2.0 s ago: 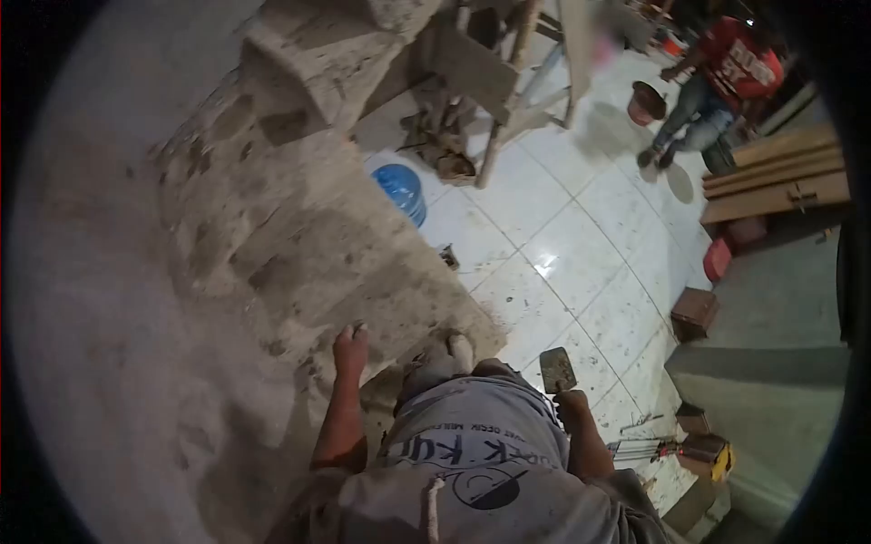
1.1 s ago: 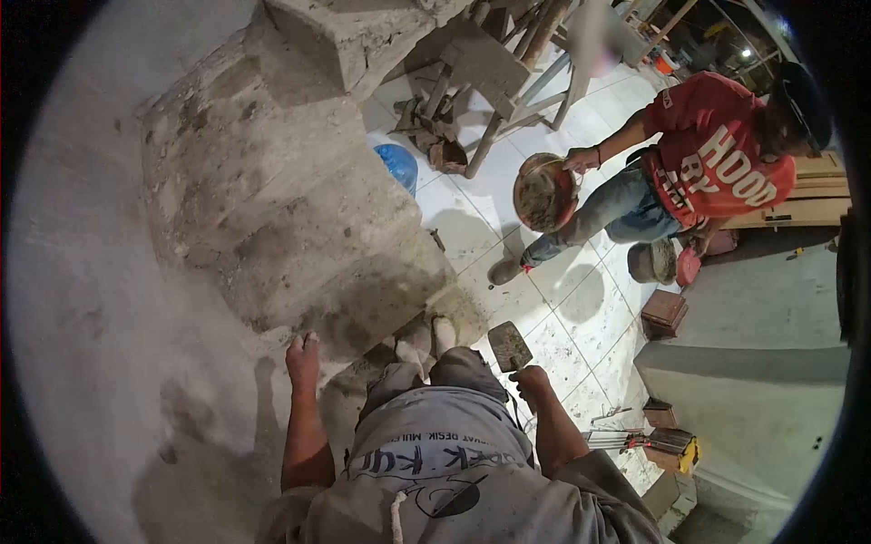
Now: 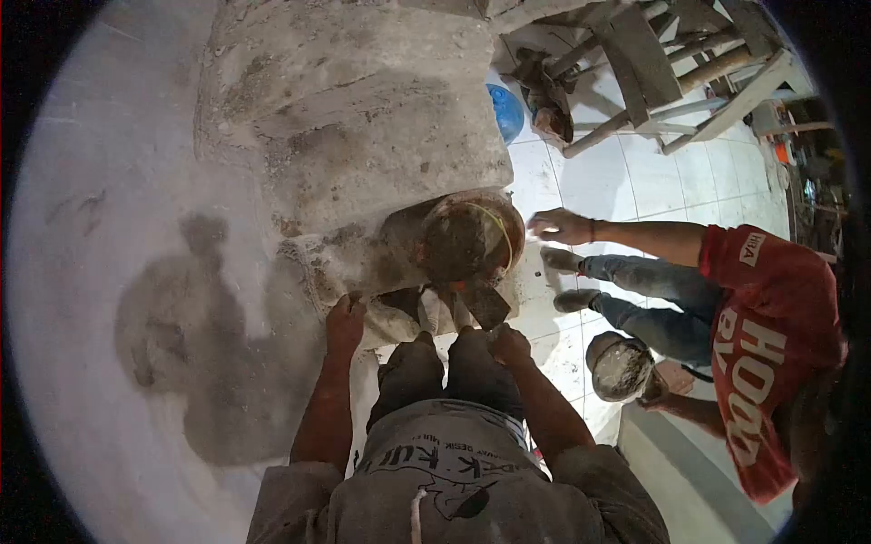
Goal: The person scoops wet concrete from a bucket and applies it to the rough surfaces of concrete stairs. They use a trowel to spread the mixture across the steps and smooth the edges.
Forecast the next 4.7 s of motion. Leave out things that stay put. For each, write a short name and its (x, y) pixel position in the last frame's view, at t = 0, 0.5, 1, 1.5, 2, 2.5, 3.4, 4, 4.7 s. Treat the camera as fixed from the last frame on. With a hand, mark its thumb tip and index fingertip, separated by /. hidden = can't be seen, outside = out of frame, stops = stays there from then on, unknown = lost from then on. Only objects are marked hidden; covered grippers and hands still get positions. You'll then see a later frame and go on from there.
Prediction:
metal trowel with wooden handle: (487, 307) (466, 282) (445, 254) (448, 265) (456, 269) (450, 243) (475, 247) (477, 240) (468, 248)
left hand: (359, 306)/(358, 296) (385, 313)/(383, 308) (349, 314)/(347, 310) (323, 248)/(320, 247) (351, 163)/(351, 156) (412, 140)/(411, 130) (407, 134)/(405, 122) (400, 127)/(399, 114) (384, 142)/(385, 132)
right hand: (491, 339)/(502, 334) (466, 306)/(469, 305) (426, 276)/(423, 276) (432, 286)/(435, 284) (440, 294)/(445, 287) (432, 261)/(435, 257) (456, 250)/(464, 253) (464, 274)/(471, 266) (454, 268)/(453, 270)

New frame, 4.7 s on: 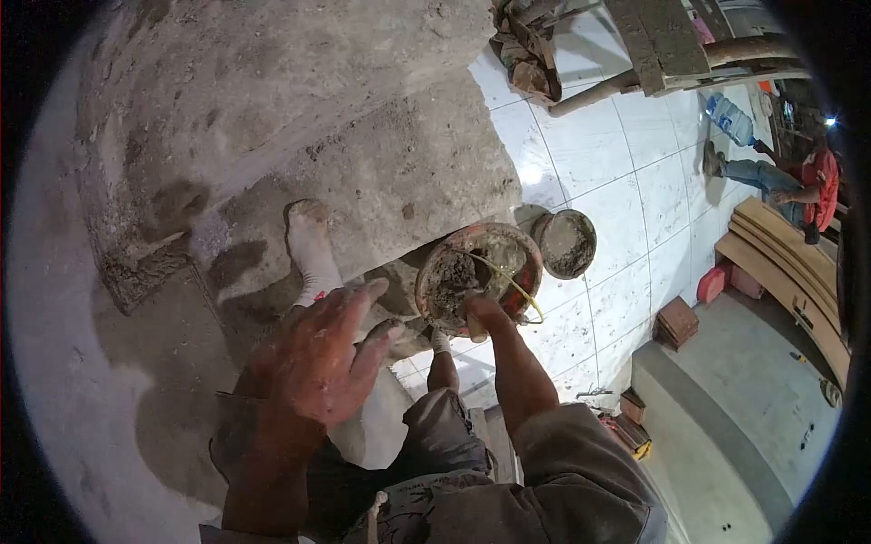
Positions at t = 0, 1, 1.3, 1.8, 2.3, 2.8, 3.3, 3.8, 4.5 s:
metal trowel with wooden handle: (479, 283) (480, 307) (465, 295) (498, 320) (514, 337) (558, 355) (485, 268) hidden hidden
red bucket with yellow handle: (478, 279) (478, 279) (478, 279) (478, 279) (478, 279) (489, 303) (470, 292) (411, 409) (106, 65)
left hand: (386, 336)/(373, 292) (396, 338)/(378, 291) (415, 344)/(396, 304) (460, 348)/(441, 305) (500, 386)/(481, 358) (390, 489)/(371, 456) (234, 386)/(230, 362) (85, 431)/(86, 414) (73, 456)/(76, 434)
right hand: (468, 313)/(466, 311) (463, 341)/(465, 343) (462, 324)/(466, 317) (491, 356)/(496, 348) (498, 383)/(502, 369) (546, 381)/(555, 368) (493, 338)/(496, 312) unknown

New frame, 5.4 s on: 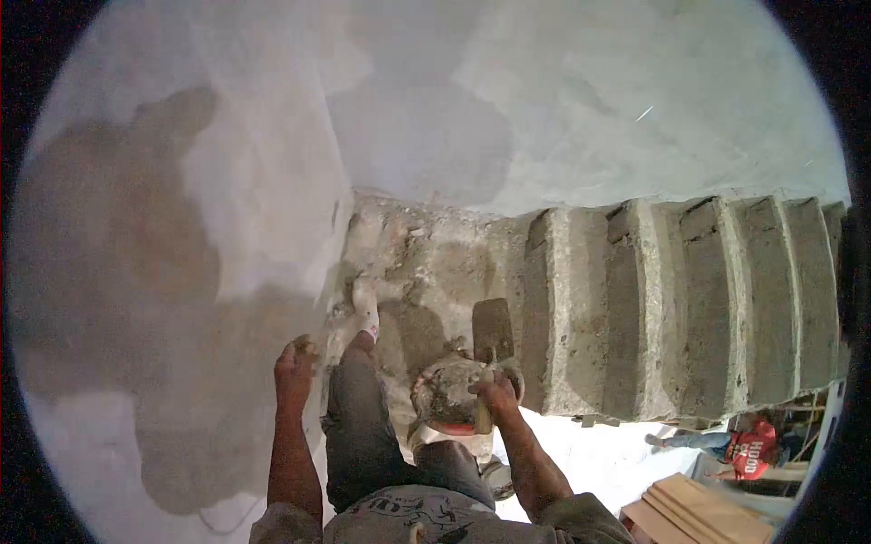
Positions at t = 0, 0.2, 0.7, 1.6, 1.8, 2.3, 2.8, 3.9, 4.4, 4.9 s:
metal trowel with wooden handle: (493, 337) (457, 293) (407, 212) (451, 287) (424, 306) (445, 272) (447, 282) (446, 266) (433, 285) (446, 270)
red bucket with yellow handle: (463, 394) (451, 345) (429, 261) stops
left hand: (306, 344)/(309, 342) (355, 299)/(348, 297) (365, 280)/(365, 282) (406, 254)/(399, 253) (398, 247)/(393, 248) (406, 250)/(399, 251) (406, 250)/(399, 250) (401, 242)/(392, 248) (411, 243)/(403, 245) (404, 253)/(398, 256)
right hand: (474, 385)/(474, 382) (449, 349)/(452, 343) (432, 254)/(431, 238) (448, 300)/(454, 300) (417, 307)/(417, 310) (445, 285)/(452, 281) (439, 298)/(448, 299) (442, 288)/(451, 285) (418, 299)/(436, 300) (448, 294)/(452, 292)

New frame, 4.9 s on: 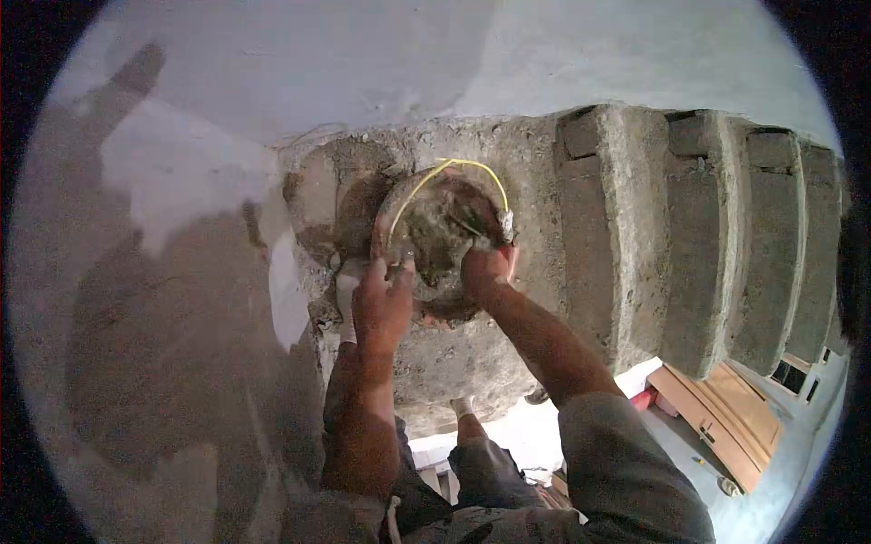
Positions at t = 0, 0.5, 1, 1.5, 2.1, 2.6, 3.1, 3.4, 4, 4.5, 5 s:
metal trowel with wooden handle: (463, 231) (453, 264) (474, 270) (447, 301) (466, 256) (469, 251) (460, 274) (472, 324) (533, 365) (439, 270) (457, 298)
red bucket with yellow handle: (444, 243) (446, 246) (444, 246) (442, 241) (451, 246) (451, 245) (454, 249) (467, 251) (472, 254) (458, 249) (470, 256)
left hand: (403, 266)/(390, 261) (403, 259)/(386, 250) (403, 255)/(385, 249) (407, 256)/(394, 253) (417, 263)/(402, 258) (417, 257)/(405, 252) (423, 259)/(408, 258) (422, 262)/(399, 258) (453, 276)/(428, 270) (419, 268)/(404, 261) (424, 267)/(408, 260)
right hand: (476, 270)/(482, 266) (484, 328)/(479, 318) (467, 298)/(470, 295) (449, 331)/(448, 323) (465, 313)/(478, 302) (474, 304)/(488, 295) (478, 326)/(484, 306) (501, 372)/(504, 362) (544, 396)/(541, 395) (458, 287)/(464, 279) (487, 351)/(493, 339)

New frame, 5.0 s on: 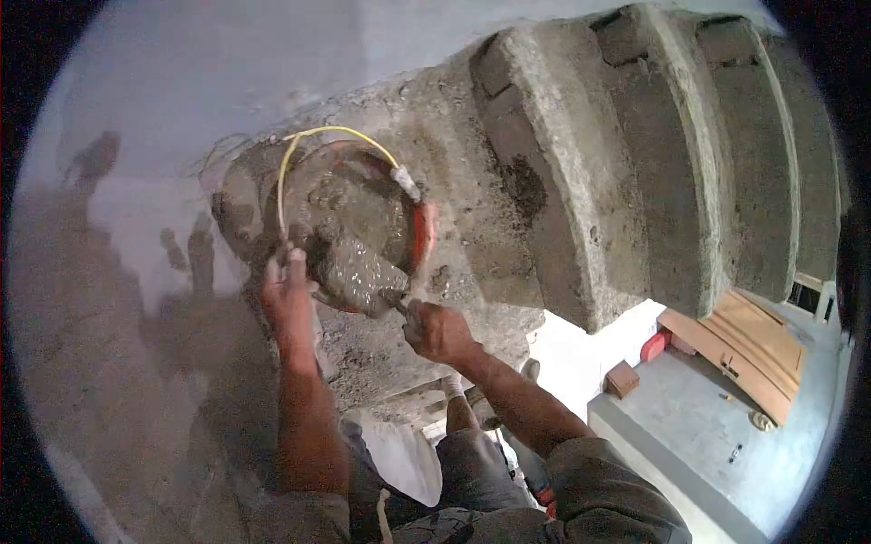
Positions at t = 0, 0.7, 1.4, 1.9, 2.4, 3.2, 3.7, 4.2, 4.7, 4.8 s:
metal trowel with wooden handle: (365, 276) (534, 320) (356, 242) (332, 270) (443, 232) (352, 236) (344, 258) (408, 154) (432, 239) (371, 250)
red bucket with yellow handle: (354, 227) (349, 224) (340, 243) (321, 259) (322, 267) (331, 251) (319, 257) stops
left hand: (297, 252)/(292, 248) (295, 256)/(275, 254) (309, 288)/(295, 296) (272, 299)/(272, 299) (266, 305)/(266, 309) (279, 292)/(276, 301) (272, 286)/(268, 303) stops
right hand: (411, 328)/(417, 314) (537, 334)/(533, 336) (381, 260)/(388, 252) (372, 314)/(376, 294) (441, 236)/(435, 235) (384, 277)/(388, 259) (386, 300)/(388, 282) (445, 182)/(437, 183) (468, 293)/(463, 276) (427, 294)/(428, 274)

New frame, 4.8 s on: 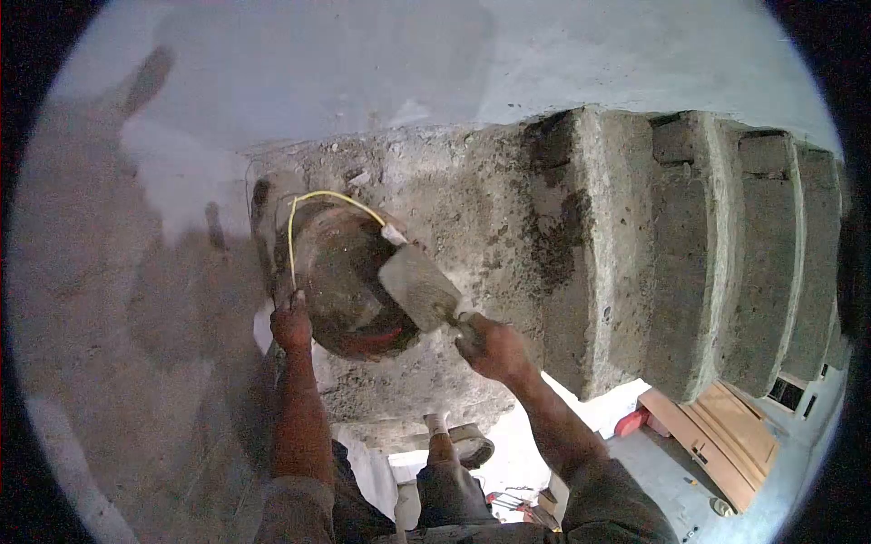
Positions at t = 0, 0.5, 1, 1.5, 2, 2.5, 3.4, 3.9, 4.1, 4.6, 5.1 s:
metal trowel with wooden handle: (423, 290) (411, 308) (422, 277) (559, 234) (397, 293) (428, 282) (408, 317) (429, 299) (513, 333) (475, 314) (397, 297)
red bucket with yellow handle: (357, 280) (381, 271) (358, 282) (361, 283) (380, 272) (357, 283) (404, 276) (357, 288) (355, 286) (376, 280) (377, 282)
left hand: (302, 293)/(293, 307) (339, 286)/(327, 300) (298, 298)/(285, 299) (302, 293)/(286, 306) (330, 285)/(322, 291) (300, 297)/(282, 301) (375, 293)/(356, 298) (302, 293)/(285, 291) (296, 298)/(281, 297) (325, 296)/(312, 300) (328, 301)/(310, 303)
right hand: (466, 342)/(469, 324) (418, 324)/(422, 320) (467, 325)/(467, 321) (574, 299)/(573, 282) (413, 315)/(417, 302) (472, 339)/(474, 331) (436, 331)/(439, 314) (469, 352)/(472, 335) (514, 334)/(512, 327) (513, 364)/(520, 345) (428, 338)/(440, 327)

